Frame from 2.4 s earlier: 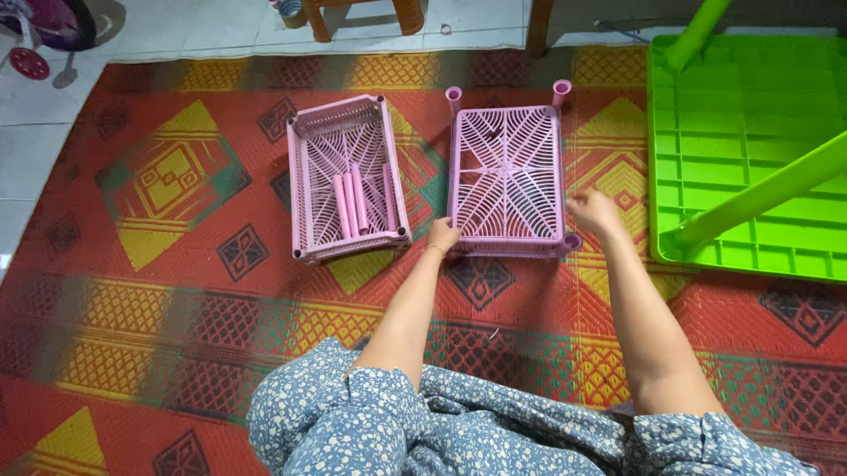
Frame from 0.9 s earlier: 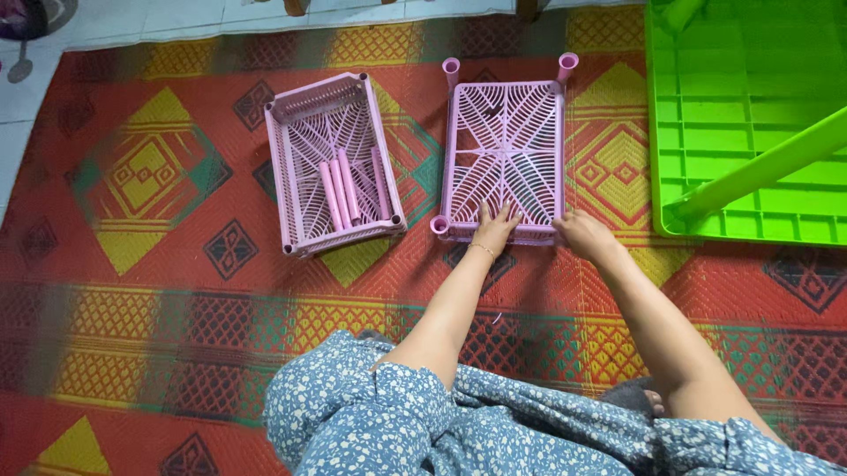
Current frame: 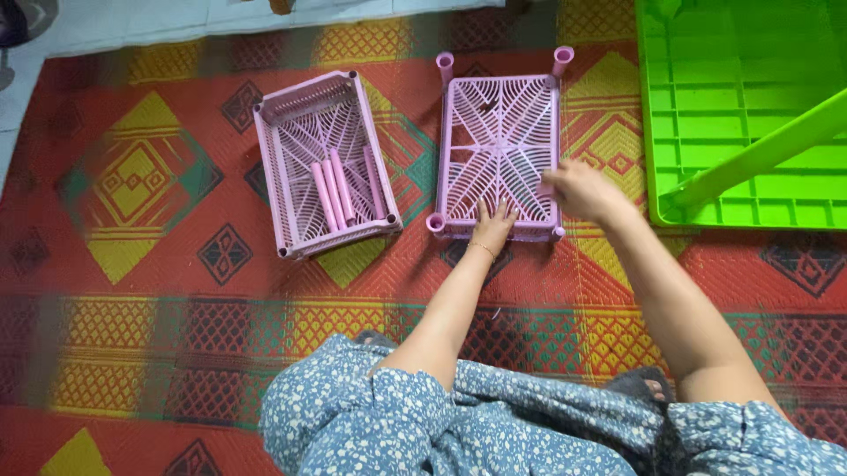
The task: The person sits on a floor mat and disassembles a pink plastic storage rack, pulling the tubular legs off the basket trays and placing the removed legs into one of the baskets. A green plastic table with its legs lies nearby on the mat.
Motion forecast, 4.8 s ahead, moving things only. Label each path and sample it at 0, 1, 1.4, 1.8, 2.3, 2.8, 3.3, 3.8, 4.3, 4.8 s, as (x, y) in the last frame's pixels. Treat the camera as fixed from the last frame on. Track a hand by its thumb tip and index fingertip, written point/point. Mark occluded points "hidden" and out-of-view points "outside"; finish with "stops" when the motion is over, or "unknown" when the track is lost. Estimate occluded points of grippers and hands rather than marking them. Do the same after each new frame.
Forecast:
pink lattice basket tray: (500, 153) (497, 151) (499, 151) (504, 151) (527, 109) (540, 93) (534, 86) (528, 84) (507, 75) (505, 78)
short pink rack foot: (548, 182) (376, 132) (360, 197) (355, 183) stops
short pink rack foot: (435, 223) (435, 223) (435, 223) (447, 226) (501, 162) (507, 182) (498, 169) (532, 143) (480, 144) (360, 179)
short pink rack foot: (445, 66) (445, 66) (445, 66) (445, 66) (529, 36) (627, 0) outside outside outside outside
short pink rack foot: (562, 61) (562, 61) (562, 61) (562, 61) (576, 48) (567, 81) (563, 80) (562, 81) (554, 78) (550, 78)
left hand: (510, 215)/(525, 200) (403, 142)/(394, 123) (379, 206)/(365, 195) (412, 155)/(405, 134) (486, 137)/(501, 145) (503, 132)/(504, 142) (499, 117)/(503, 134) (502, 111)/(509, 123) (488, 126)/(493, 117) (350, 156)/(328, 136)
right hand: (538, 192)/(543, 183) (473, 191)/(483, 173) (446, 233)/(437, 200) (443, 243)/(449, 224) (506, 159)/(517, 147) (502, 176)/(499, 191) (493, 176)/(505, 165) (518, 154)/(532, 136) (467, 142)/(463, 129) (466, 153)/(476, 143)

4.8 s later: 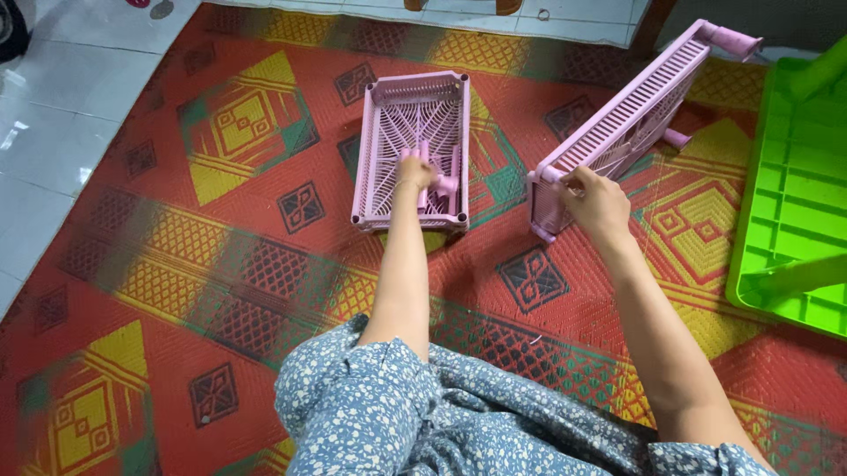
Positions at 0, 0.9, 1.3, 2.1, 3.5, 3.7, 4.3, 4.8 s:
pink lattice basket tray: (619, 126) (599, 158) (614, 147) (593, 119) (652, 137) (649, 138) (646, 144) (634, 140)
short pink rack foot: (446, 184) (436, 199) stops
short pink rack foot: (735, 42) (730, 58) (683, 150) (569, 161) (596, 128) (584, 126) (433, 200) hidden
short pink rack foot: (675, 138) (717, 96) (740, 47) (696, 32) (770, 136) (769, 130) (770, 132) (757, 125)
left hand: (438, 160)/(425, 137) (584, 95)/(593, 109) (652, 132)/(648, 129) (575, 104)/(561, 105) (579, 137)/(593, 109) (571, 123)/(579, 103) (448, 194)/(426, 186) (571, 109)/(565, 97)
right hand: (556, 187)/(568, 181) (509, 272)/(512, 271) (549, 260)/(547, 253) (590, 163)/(583, 172) (596, 137)/(604, 121) (585, 141)/(597, 119) (589, 146)/(595, 119) (586, 144)/(604, 101)

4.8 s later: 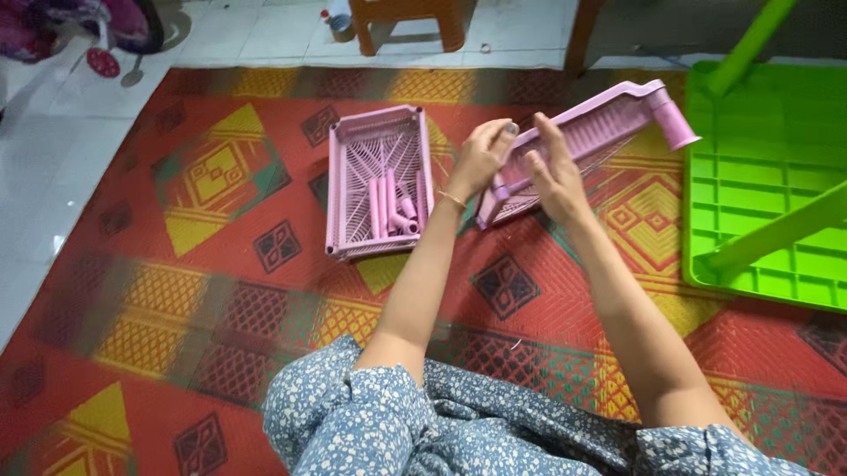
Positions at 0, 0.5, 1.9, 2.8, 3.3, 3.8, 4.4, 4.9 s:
pink lattice basket tray: (572, 148) (542, 157) (541, 154) (536, 150) (526, 129) (568, 159) (571, 165) (574, 196)
short pink rack foot: (674, 123) (643, 124) (639, 118) (636, 115) (613, 120) (589, 134) (481, 127) (407, 210)
left hand: (512, 128)/(507, 118) (499, 142)/(485, 148) (493, 140)/(483, 146) (493, 137)/(483, 144) (489, 124)/(477, 117) (564, 157)/(574, 146) (474, 113)/(472, 112) (416, 195)/(405, 201)
right hand: (528, 156)/(538, 118) (708, 87)/(693, 89) (631, 125)/(629, 127) (625, 123)/(652, 99) (609, 125)/(613, 114) (593, 141)/(592, 134) (592, 153)/(595, 153) (644, 207)/(649, 182)

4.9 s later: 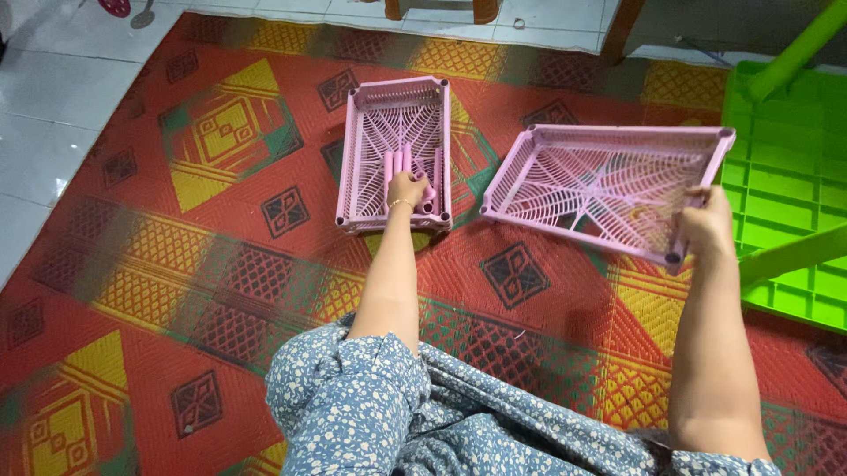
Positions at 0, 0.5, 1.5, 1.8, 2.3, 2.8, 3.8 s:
pink lattice basket tray: (602, 192) (581, 218) (585, 228) (582, 229) (582, 232) (564, 259) (563, 260)
long pink tube: (388, 177) (387, 169) (385, 130) (591, 126) (746, 211) (741, 233) (699, 211)
left hand: (435, 172)/(422, 177) (413, 167)/(404, 175) (413, 145)/(403, 159) (556, 167)/(570, 150) (566, 284)/(569, 252) (546, 326)/(558, 320) (416, 168)/(411, 159)
right hand: (675, 211)/(685, 185) (643, 248)/(664, 232) (673, 227)/(708, 222) (667, 184)/(668, 183) (764, 201)/(792, 206) (781, 219)/(792, 227) (688, 194)/(718, 193)

